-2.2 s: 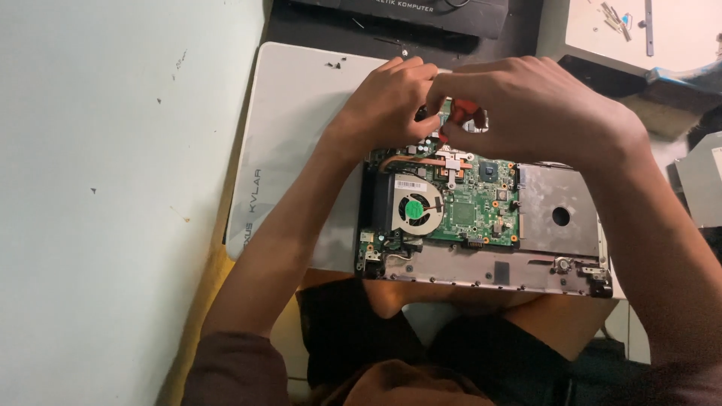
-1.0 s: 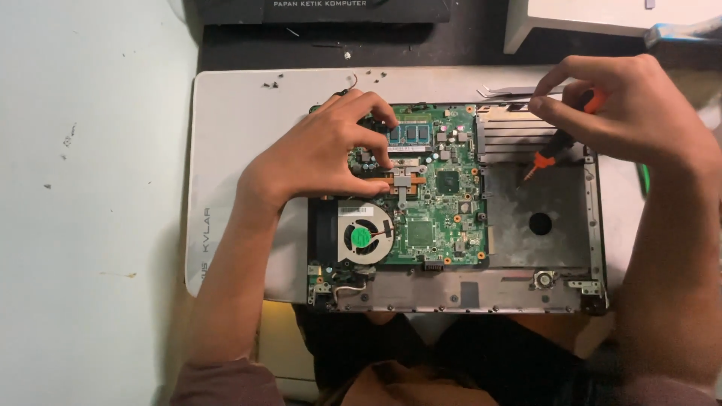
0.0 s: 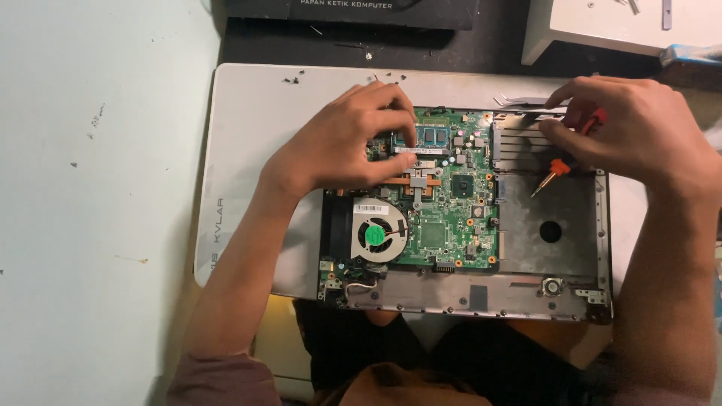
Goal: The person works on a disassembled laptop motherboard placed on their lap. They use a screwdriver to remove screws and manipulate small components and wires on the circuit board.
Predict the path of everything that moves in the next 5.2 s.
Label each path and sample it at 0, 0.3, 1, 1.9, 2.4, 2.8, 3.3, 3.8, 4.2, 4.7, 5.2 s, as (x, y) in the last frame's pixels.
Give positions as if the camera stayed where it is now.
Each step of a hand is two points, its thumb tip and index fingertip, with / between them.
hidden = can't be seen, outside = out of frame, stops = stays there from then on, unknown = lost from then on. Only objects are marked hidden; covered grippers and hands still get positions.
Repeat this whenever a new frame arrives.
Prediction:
orange and black screwdriver: (573, 149) (536, 175) (522, 166) (515, 175) stops
curved metal tweezers: (523, 101) (523, 101) (523, 101) (523, 101) (523, 101) (523, 101) (523, 101) (523, 101) (523, 101) (528, 84) (477, 115)
left hand: (412, 157)/(406, 149) (400, 127)/(399, 102) (389, 131)/(401, 111) (389, 133)/(401, 111) (388, 132)/(400, 112) (401, 138)/(403, 128) (410, 131)/(400, 131) (405, 126)/(399, 131) (398, 110)/(388, 111) (405, 126)/(397, 123) (406, 127)/(395, 126)
right hand: (550, 126)/(559, 112) (484, 128)/(501, 122) (478, 156)/(461, 133) (466, 171)/(450, 141) (464, 164)/(451, 142) (469, 164)/(455, 138) (468, 156)/(454, 137) (460, 146)/(461, 131) (553, 85)/(544, 87) (543, 80)/(541, 78) (485, 118)/(490, 105)

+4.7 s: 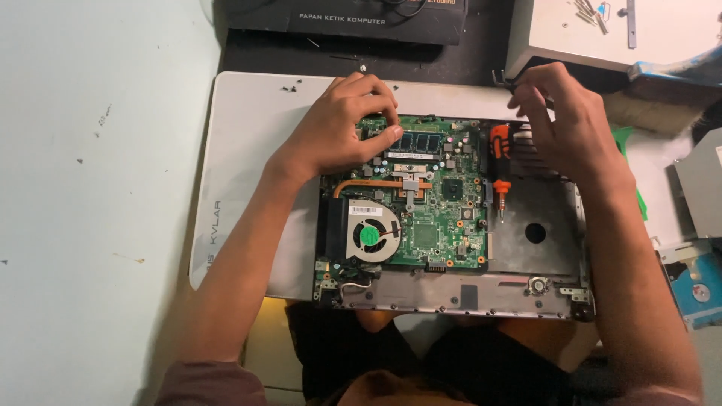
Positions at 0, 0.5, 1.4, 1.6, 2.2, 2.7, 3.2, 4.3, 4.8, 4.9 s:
curved metal tweezers: (511, 86) (468, 113) hidden hidden hidden hidden hidden hidden (454, 119) (455, 133)
left hand: (399, 133)/(391, 130) (400, 133)/(389, 133) (393, 122)/(387, 122) (393, 120)/(387, 121) (396, 114)/(386, 121) (395, 116)/(386, 123) (397, 116)/(386, 123) (398, 123)/(388, 124) (398, 133)/(391, 136) (400, 134)/(394, 136)
right hand: (525, 92)/(523, 91) (473, 127)/(478, 115) (445, 129)/(466, 131) (445, 129)/(465, 130) (452, 123)/(472, 129) (453, 134)/(465, 131) (446, 138)/(457, 133) (445, 132)/(459, 133) (450, 143)/(458, 132) (439, 152)/(444, 137)

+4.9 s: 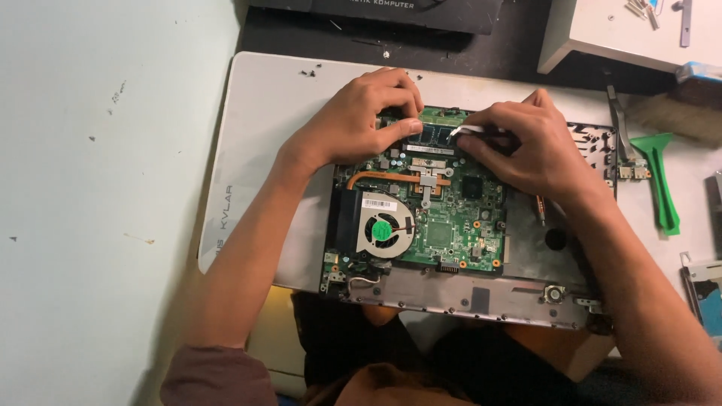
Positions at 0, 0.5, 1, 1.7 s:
curved metal tweezers: (485, 131) (489, 129) (489, 117) (514, 126)
blue RAM module: (434, 134) (435, 133) (438, 116) (453, 121)
left hand: (420, 127)/(414, 128) (420, 126)/(414, 129) (424, 99)/(417, 109) (432, 114)/(425, 122)
right hand: (459, 148)/(466, 132) (461, 141)/(464, 135) (468, 130)/(471, 122) (491, 131)/(480, 129)

